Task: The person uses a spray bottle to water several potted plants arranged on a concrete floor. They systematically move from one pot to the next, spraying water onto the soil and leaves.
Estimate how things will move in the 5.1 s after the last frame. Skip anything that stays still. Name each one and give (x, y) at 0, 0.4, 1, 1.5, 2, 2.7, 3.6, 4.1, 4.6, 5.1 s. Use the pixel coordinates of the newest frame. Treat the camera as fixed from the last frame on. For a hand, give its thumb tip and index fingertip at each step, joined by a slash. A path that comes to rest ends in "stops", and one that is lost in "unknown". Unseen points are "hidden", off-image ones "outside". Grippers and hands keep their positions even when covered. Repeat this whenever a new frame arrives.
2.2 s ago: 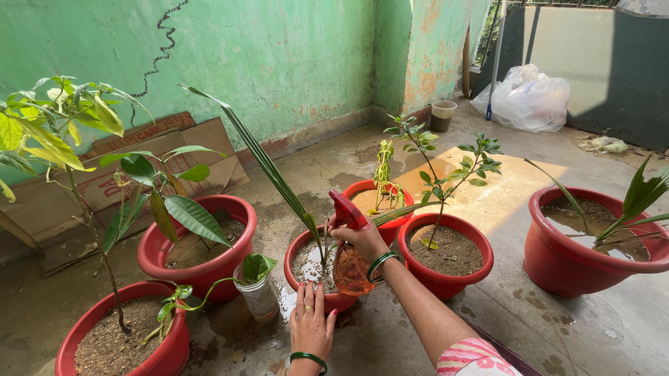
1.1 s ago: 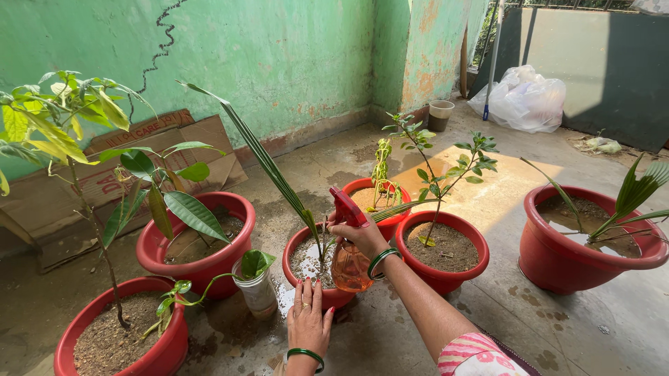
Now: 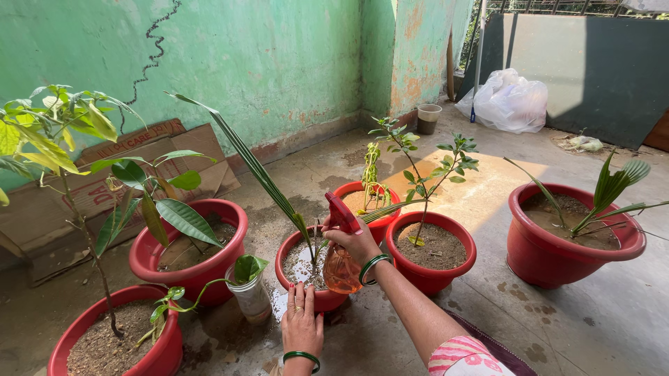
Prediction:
orange spray bottle with red nozzle: (342, 249) (343, 249) (344, 249) (350, 250) (441, 243) (458, 239) (449, 238) stops
left hand: (320, 315)/(309, 284) (320, 317)/(310, 284) (324, 321)/(312, 285) (326, 325)/(320, 288) (327, 324)/(319, 286) (332, 319)/(311, 286) (409, 291)/(413, 263) (413, 299)/(414, 264) (364, 285)/(357, 252) (337, 304)/(332, 276)
right hand: (326, 233)/(326, 224) (326, 233)/(326, 225) (327, 234)/(327, 227) (336, 236)/(334, 230) (432, 220)/(430, 217) (448, 219)/(448, 212) (436, 214)/(437, 213) stops

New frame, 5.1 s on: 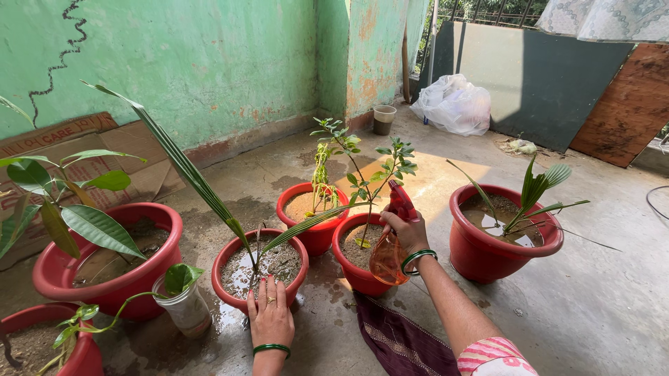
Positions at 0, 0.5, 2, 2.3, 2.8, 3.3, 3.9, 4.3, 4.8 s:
orange spray bottle with red nozzle: (393, 238) (394, 238) (397, 240) (405, 235) (411, 236) (394, 237) (391, 237) (391, 237) (380, 236)
left hand: (284, 309)/(279, 280) (284, 309)/(280, 281) (369, 285)/(361, 278) (386, 282)/(377, 275) (392, 284)/(378, 265) (372, 300)/(365, 259) (291, 299)/(282, 269) (287, 300)/(283, 277) (287, 300)/(284, 277)
right hand: (384, 213)/(384, 213) (385, 213)/(385, 212) (385, 216)/(385, 215) (397, 212)/(397, 211) (406, 212)/(407, 211) (383, 214)/(386, 211) (380, 214)/(382, 214) (382, 215)/(382, 214) (370, 214)/(370, 212)

